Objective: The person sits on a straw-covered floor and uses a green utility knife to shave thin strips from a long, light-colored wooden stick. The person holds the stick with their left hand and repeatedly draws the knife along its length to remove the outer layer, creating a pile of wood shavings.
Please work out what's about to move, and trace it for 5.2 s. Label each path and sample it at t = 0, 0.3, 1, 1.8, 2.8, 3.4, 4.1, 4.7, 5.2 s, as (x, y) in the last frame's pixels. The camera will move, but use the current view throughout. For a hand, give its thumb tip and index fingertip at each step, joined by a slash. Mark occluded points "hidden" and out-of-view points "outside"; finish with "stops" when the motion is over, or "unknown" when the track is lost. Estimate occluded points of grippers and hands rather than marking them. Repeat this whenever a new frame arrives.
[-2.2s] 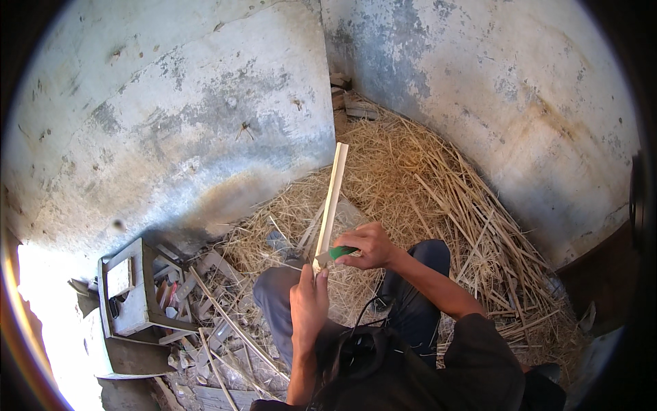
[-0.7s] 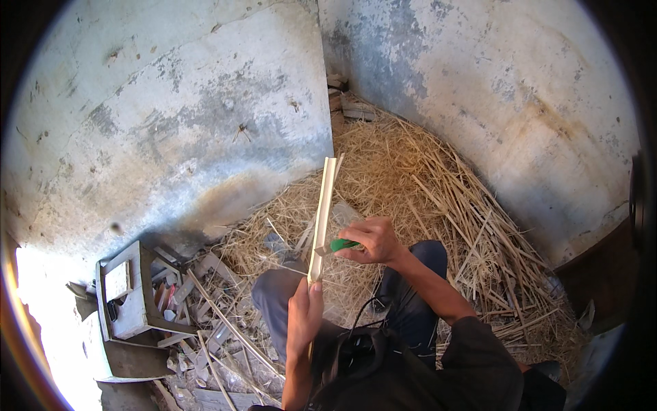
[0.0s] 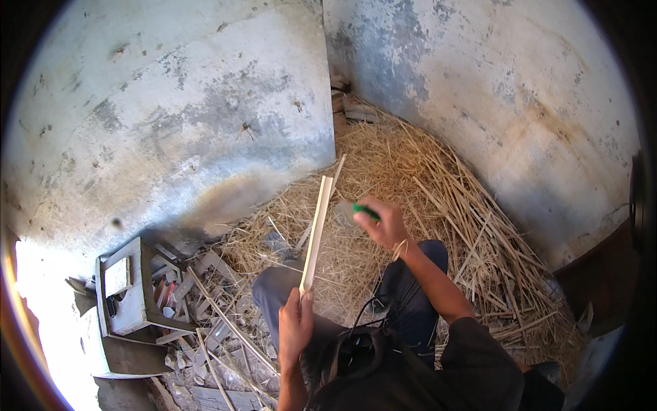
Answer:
long pale bamboo stick: (307, 282) (315, 256) (317, 254) (314, 265) (316, 271) (314, 277) (309, 283) (318, 270) (320, 275)
green utility knife: (363, 211) (335, 253) (336, 255) (339, 249) (338, 256) (338, 253) (358, 226) (339, 253) (344, 249)
left hand: (309, 296)/(307, 303) (317, 276)/(313, 285) (319, 274)/(320, 276) (316, 283)/(320, 285) (318, 286)/(325, 290) (315, 292)/(327, 298) (312, 298)/(316, 302) (321, 284)/(322, 284) (321, 290)/(324, 290)
right hand: (355, 215)/(360, 212) (329, 265)/(334, 250) (331, 268)/(335, 252) (333, 257)/(342, 242) (330, 270)/(336, 253) (332, 266)/(339, 249) (348, 232)/(351, 226) (332, 265)/(341, 250) (336, 260)/(347, 242)

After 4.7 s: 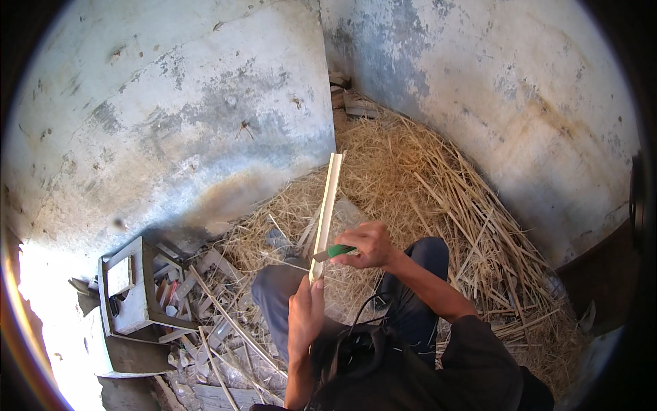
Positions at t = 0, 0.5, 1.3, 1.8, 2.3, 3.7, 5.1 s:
long pale bamboo stick: (316, 268) (318, 272) (304, 287) (330, 283) (326, 267) (320, 259) (314, 282)
green utility knife: (338, 251) (342, 247) (366, 205) (376, 202) (362, 215) (341, 245) (341, 241)
left hand: (319, 282)/(320, 281) (319, 288)/(322, 288) (307, 302)/(310, 310) (334, 293)/(330, 291) (336, 266)/(340, 264) (321, 263)/(330, 274) (314, 288)/(321, 301)
right hand: (330, 263)/(340, 247) (335, 258)/(346, 240) (356, 210)/(355, 202) (354, 216)/(348, 208) (352, 224)/(350, 216) (335, 256)/(342, 241) (334, 251)/(343, 235)

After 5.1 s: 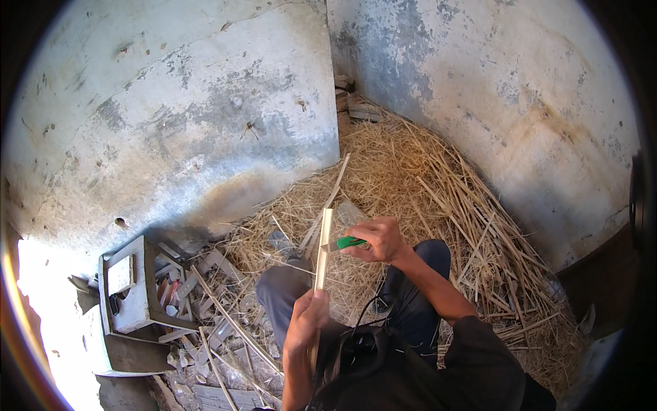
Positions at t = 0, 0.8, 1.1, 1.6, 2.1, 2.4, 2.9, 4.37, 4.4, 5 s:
long pale bamboo stick: (319, 284) (317, 281) (324, 276) (325, 276) (326, 278) (323, 283) (319, 297) (332, 290) (333, 292) (330, 279)
green utility knife: (347, 242) (350, 244) (347, 252) (349, 248) (353, 243) (354, 241) (369, 226) (360, 245) (365, 236) (354, 249)
left hand: (319, 289)/(326, 302) (318, 290)/(325, 300) (325, 284)/(331, 293) (326, 285)/(334, 294) (328, 285)/(335, 295) (325, 291)/(332, 302) (321, 303)/(328, 316) (326, 294)/(328, 313) (327, 296)/(329, 316) (323, 280)/(328, 299)
right hand: (340, 253)/(349, 236) (342, 253)/(347, 241) (340, 262)/(346, 248) (341, 258)/(349, 244) (345, 252)/(355, 238) (350, 245)/(359, 232) (360, 231)/(364, 225) (351, 254)/(357, 240) (356, 243)/(362, 232) (347, 259)/(353, 245)

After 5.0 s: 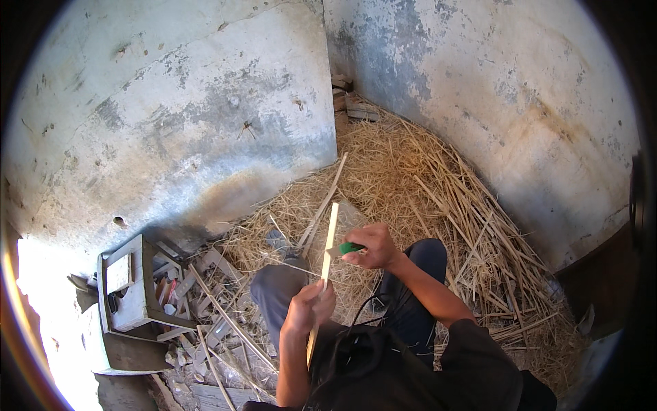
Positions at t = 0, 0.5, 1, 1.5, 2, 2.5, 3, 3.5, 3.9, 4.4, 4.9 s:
long pale bamboo stick: (324, 277) (332, 274) (334, 271) (323, 264) (311, 231) (311, 240) (311, 243) (315, 251) (313, 253) (308, 249) (309, 249)
green utility knife: (349, 248) (371, 211) (365, 214) (370, 175) (341, 216) (334, 223) (339, 210) (363, 169) (383, 156) (328, 233) (342, 202)
left hand: (317, 278)/(323, 298) (328, 275)/(333, 297) (336, 274)/(341, 283) (325, 270)/(337, 272) (313, 234)/(323, 247) (328, 247)/(320, 254) (329, 250)/(324, 254) (333, 259)/(326, 263) (328, 255)/(323, 263) (321, 248)/(323, 251) (322, 253)/(320, 263)
right hand: (342, 257)/(347, 243) (359, 219)/(364, 213) (349, 225)/(349, 224) (353, 185)/(349, 187) (335, 225)/(338, 211) (329, 232)/(333, 219) (333, 219)/(338, 208) (356, 174)/(360, 167) (380, 160)/(378, 162) (324, 241)/(329, 229) (335, 211)/(341, 202)

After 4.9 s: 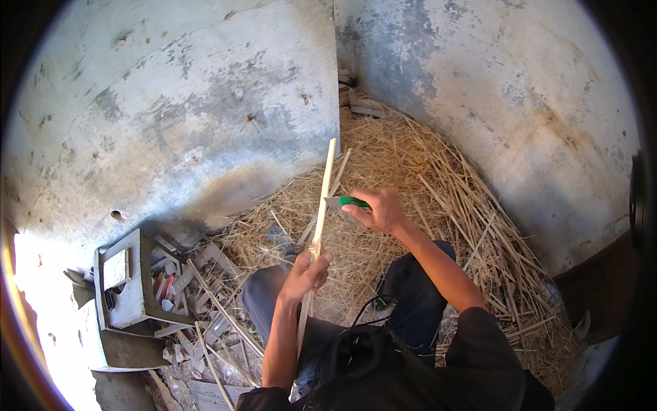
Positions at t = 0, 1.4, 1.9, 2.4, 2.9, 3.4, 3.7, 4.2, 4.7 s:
long pale bamboo stick: (315, 249) (314, 248) (311, 246) (318, 252) (320, 255) (331, 261) (330, 259) (311, 251) (312, 251)
green utility knife: (350, 201) (335, 230) (344, 215) (344, 212) (391, 154) (369, 183) (369, 184) (334, 236) (337, 230)
left hand: (329, 254)/(327, 264) (321, 256)/(323, 266) (321, 248)/(317, 267) (330, 256)/(328, 269) (331, 262)/(330, 268) (326, 250)/(348, 261) (337, 262)/(338, 277) (318, 251)/(317, 269) (321, 255)/(314, 271)
right hand: (343, 211)/(349, 201) (334, 228)/(341, 219) (339, 222)/(345, 215) (338, 220)/(348, 211) (393, 157)/(388, 166) (348, 194)/(344, 189) (350, 197)/(347, 194) (332, 246)/(333, 231) (332, 240)/(337, 225)

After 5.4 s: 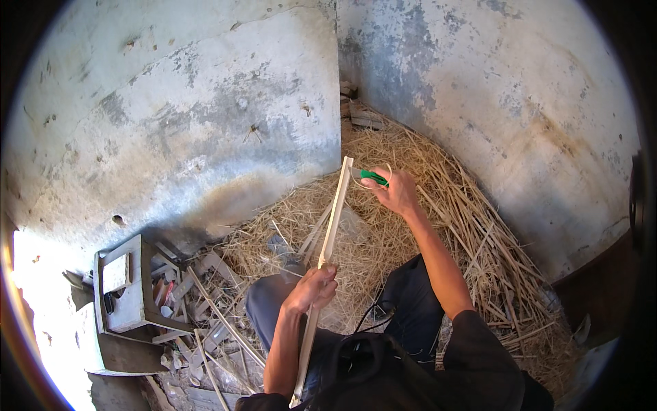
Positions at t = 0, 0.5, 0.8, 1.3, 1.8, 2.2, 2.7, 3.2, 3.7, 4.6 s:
long pale bamboo stick: (323, 262) (336, 271) (335, 262) (336, 265) (335, 267) (335, 267) (331, 274) (308, 255) stops
green utility knife: (372, 177) (393, 184) (390, 180) (374, 186) (374, 187) (373, 187) (374, 186) (353, 209) (329, 243) (329, 241)
left hand: (332, 266)/(324, 281) (340, 278)/(336, 292) (339, 262)/(344, 269) (338, 260)/(342, 276) (339, 258)/(339, 280) (338, 258)/(339, 279) (342, 278)/(343, 287) (314, 259)/(315, 278) stops
right hand: (363, 182)/(369, 177) (387, 187)/(398, 192) (376, 186)/(378, 187) (355, 200)/(354, 198) (353, 204)/(352, 198) (354, 203)/(351, 197) (354, 203)/(352, 194) (346, 217)/(343, 208) (327, 253)/(329, 240) (326, 252)/(329, 238)

